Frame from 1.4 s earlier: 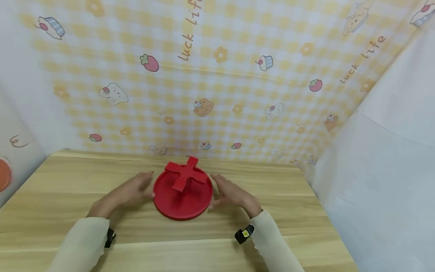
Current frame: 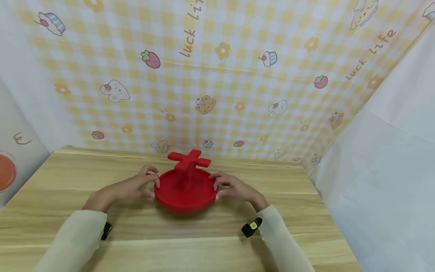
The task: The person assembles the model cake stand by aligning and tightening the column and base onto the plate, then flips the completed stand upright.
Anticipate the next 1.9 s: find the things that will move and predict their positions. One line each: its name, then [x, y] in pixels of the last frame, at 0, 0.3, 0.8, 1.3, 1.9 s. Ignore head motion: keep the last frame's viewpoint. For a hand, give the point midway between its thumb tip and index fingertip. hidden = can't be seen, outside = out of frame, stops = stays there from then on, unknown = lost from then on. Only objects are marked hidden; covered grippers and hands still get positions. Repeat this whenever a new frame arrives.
red model cake stand: [186, 184] [190, 182] [193, 173] [195, 165] hidden
left hand: [153, 195] [155, 192] [160, 178] [164, 159] unknown
right hand: [213, 197] [216, 193] [219, 186] [219, 172] unknown

